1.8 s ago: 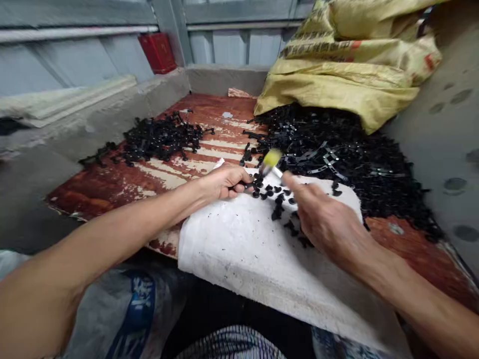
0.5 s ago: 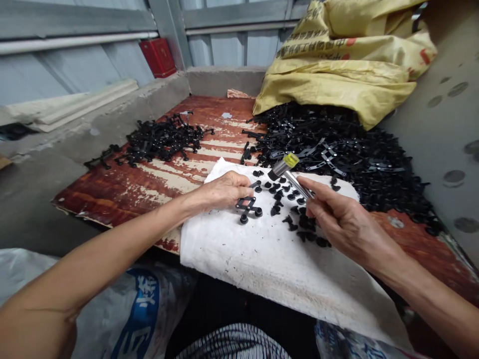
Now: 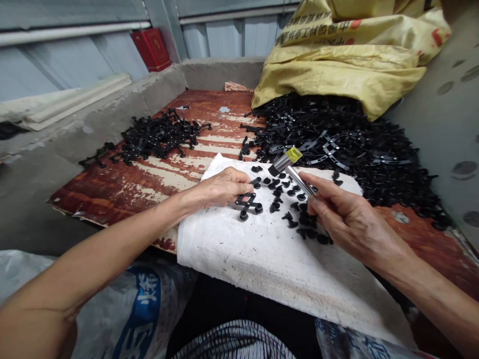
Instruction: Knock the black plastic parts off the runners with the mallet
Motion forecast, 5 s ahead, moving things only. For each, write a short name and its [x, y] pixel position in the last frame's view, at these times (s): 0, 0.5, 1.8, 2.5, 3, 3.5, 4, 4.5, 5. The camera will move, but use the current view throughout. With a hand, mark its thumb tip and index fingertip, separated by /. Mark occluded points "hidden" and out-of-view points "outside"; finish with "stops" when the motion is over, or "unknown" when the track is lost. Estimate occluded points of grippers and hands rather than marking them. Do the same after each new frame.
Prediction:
mallet with yellow and black head: [302, 184] [303, 185] [301, 186] [300, 187] [294, 186] [288, 175] [272, 177] [293, 179] [296, 188]
branched black plastic runner: [249, 200] [248, 200] [248, 199] [248, 199] [248, 198] [249, 200] [248, 199] [254, 219] [256, 204]
left hand: [256, 190]/[246, 197] [256, 189]/[246, 195] [255, 188]/[251, 195] [255, 188]/[250, 195] [250, 189]/[245, 194] [250, 190]/[243, 195] [251, 191]/[243, 195] [263, 202]/[251, 211] [257, 196]/[247, 216]
right hand: [310, 199]/[294, 175] [310, 200]/[294, 176] [307, 199]/[293, 178] [306, 200]/[292, 177] [304, 201]/[288, 178] [304, 195]/[282, 167] [301, 200]/[278, 172] [279, 188]/[279, 192] [278, 190]/[287, 200]

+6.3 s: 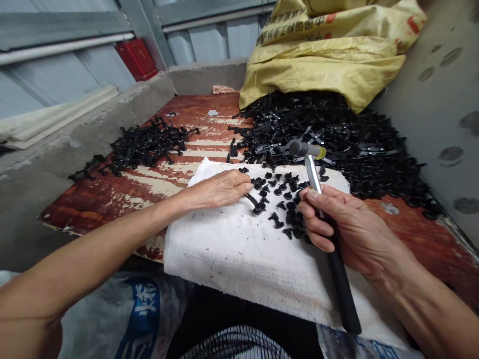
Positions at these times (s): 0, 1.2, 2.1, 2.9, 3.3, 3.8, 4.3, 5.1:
mallet with yellow and black head: [316, 186] [314, 188] [277, 177] [304, 174] [346, 163] [363, 165] [393, 191] [395, 226]
branched black plastic runner: hidden hidden hidden hidden hidden hidden [323, 199] [373, 172]
bunch of small black plastic caps: [287, 201] [287, 201] [287, 201] [287, 201] [287, 201] [287, 201] [287, 201] [312, 212]
left hand: [254, 187]/[239, 195] [255, 187]/[240, 195] [249, 189]/[238, 195] [245, 188]/[230, 194] [191, 130]/[190, 128] [234, 148]/[229, 145] [315, 195]/[313, 187] [318, 204]/[316, 182]
right hand: [301, 193]/[313, 204] [299, 193]/[312, 206] [300, 206]/[275, 174] [304, 195]/[292, 167] [348, 165]/[329, 166] [357, 171]/[348, 176] [363, 202]/[349, 192] [379, 184]/[377, 189]

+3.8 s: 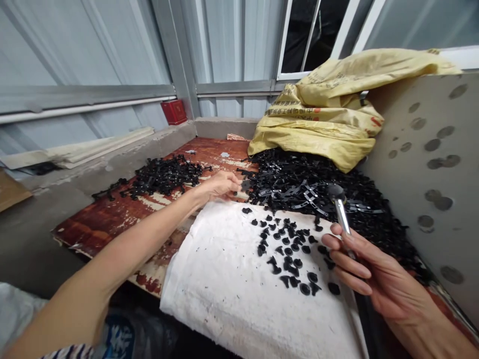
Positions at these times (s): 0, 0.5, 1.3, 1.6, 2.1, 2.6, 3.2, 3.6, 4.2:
mallet with yellow and black head: [345, 225] [365, 252] [375, 284] [351, 279] [348, 274] [371, 274] [367, 278] [366, 279] [362, 272]
branched black plastic runner: hidden [314, 251] [352, 233] [327, 235] [326, 233] [348, 226] [341, 230] [336, 230] [333, 233]
bunch of small black plastic caps: [290, 249] [290, 249] [306, 260] [290, 250] [282, 249] [308, 252] [290, 251] stops
left hand: [242, 191]/[239, 188] [307, 246]/[306, 238] [313, 254]/[311, 233] [266, 270]/[279, 247] [238, 261]/[248, 244] [310, 266]/[316, 248] [256, 289]/[272, 270] [272, 291]/[282, 273] [257, 284]/[268, 265]
right hand: [340, 230]/[335, 232] [342, 258]/[335, 247] [355, 245]/[359, 248] [322, 244]/[327, 247] [323, 244]/[325, 243] [341, 234]/[340, 238] [340, 240]/[343, 247] [336, 241]/[350, 255] [344, 254]/[348, 259]

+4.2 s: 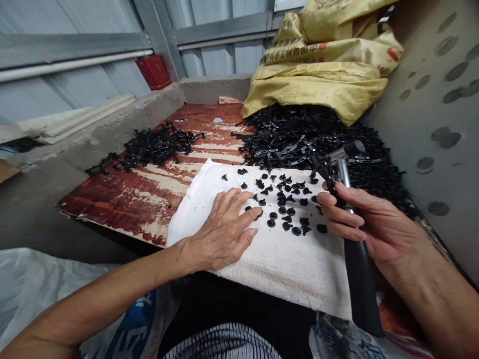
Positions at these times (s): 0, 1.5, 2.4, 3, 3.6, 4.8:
mallet with yellow and black head: [349, 204] [338, 208] [327, 201] [326, 199] [326, 201] [321, 202]
branched black plastic runner: [324, 174] [289, 202] [218, 212] [217, 221] [212, 221] [213, 224]
left hand: [251, 230]/[261, 215] [290, 177]/[290, 186] [228, 203]/[227, 214] [229, 213]/[223, 225] [228, 210]/[220, 222] [221, 214]/[215, 227]
right hand: [334, 190]/[337, 196] [316, 204]/[309, 209] [306, 202]/[310, 212] [305, 205]/[311, 211] [306, 206]/[310, 213] [308, 205]/[306, 215]

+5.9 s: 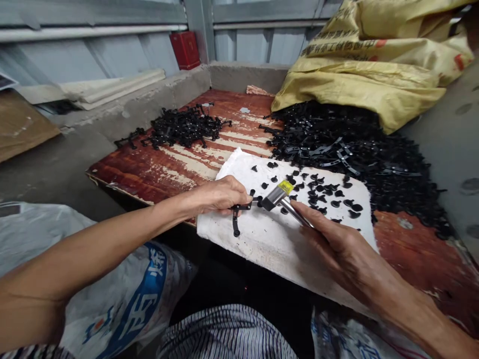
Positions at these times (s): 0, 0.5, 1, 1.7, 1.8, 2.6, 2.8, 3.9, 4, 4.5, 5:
mallet with yellow and black head: [296, 213] [289, 192] [290, 193] [300, 187] [289, 190] [290, 182] [283, 187] [313, 207] [312, 207] [311, 207] [292, 185]
branched black plastic runner: [241, 207] [244, 208] [245, 210] [250, 218] [258, 222] [234, 190] [232, 189] [253, 185] stops
left hand: [251, 201]/[244, 210] [253, 202]/[245, 211] [254, 203]/[247, 212] [265, 212]/[251, 220] [272, 216]/[256, 224] [249, 186]/[242, 187] [239, 186]/[233, 182] [252, 184]/[249, 182] [252, 184]/[250, 182] [252, 184]/[253, 184] [252, 185]/[250, 177]
right hand: [308, 227]/[289, 202] [313, 224]/[289, 189] [310, 231]/[294, 194] [287, 193]/[285, 197] [272, 200]/[282, 200] [292, 193]/[285, 191] [293, 200]/[280, 194] [310, 206]/[306, 201] [310, 207]/[306, 200] [310, 209]/[306, 201] [305, 201]/[288, 177]

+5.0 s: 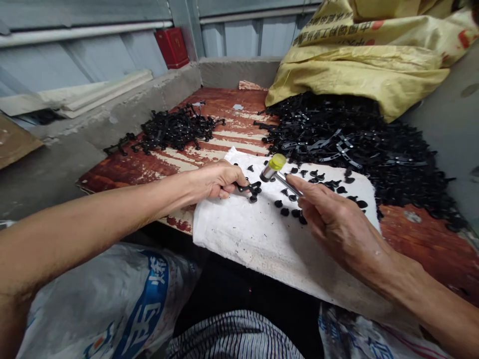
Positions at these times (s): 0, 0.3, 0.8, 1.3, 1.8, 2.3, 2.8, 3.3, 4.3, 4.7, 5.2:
mallet with yellow and black head: [290, 185] [281, 180] [308, 154] [337, 186] [343, 193] [339, 196] [338, 196] [337, 196] [330, 193] [308, 164] [300, 155]
branched black plastic runner: [249, 188] [248, 188] [248, 190] [258, 191] stops
left hand: [248, 188]/[245, 179] [247, 187]/[243, 180] [248, 188]/[245, 184] [262, 180]/[254, 182] [273, 180]/[263, 186] [273, 179]/[265, 188] [273, 180]/[265, 188] [273, 180]/[262, 187] [271, 180]/[258, 181] stops
right hand: [305, 202]/[285, 176] [302, 201]/[279, 175] [316, 189]/[299, 156] [333, 184]/[325, 167] [343, 191]/[334, 174] [338, 197]/[330, 182] [336, 195]/[330, 181] [337, 198]/[331, 184] [326, 198]/[316, 175] [318, 184]/[296, 158] [321, 178]/[303, 152]

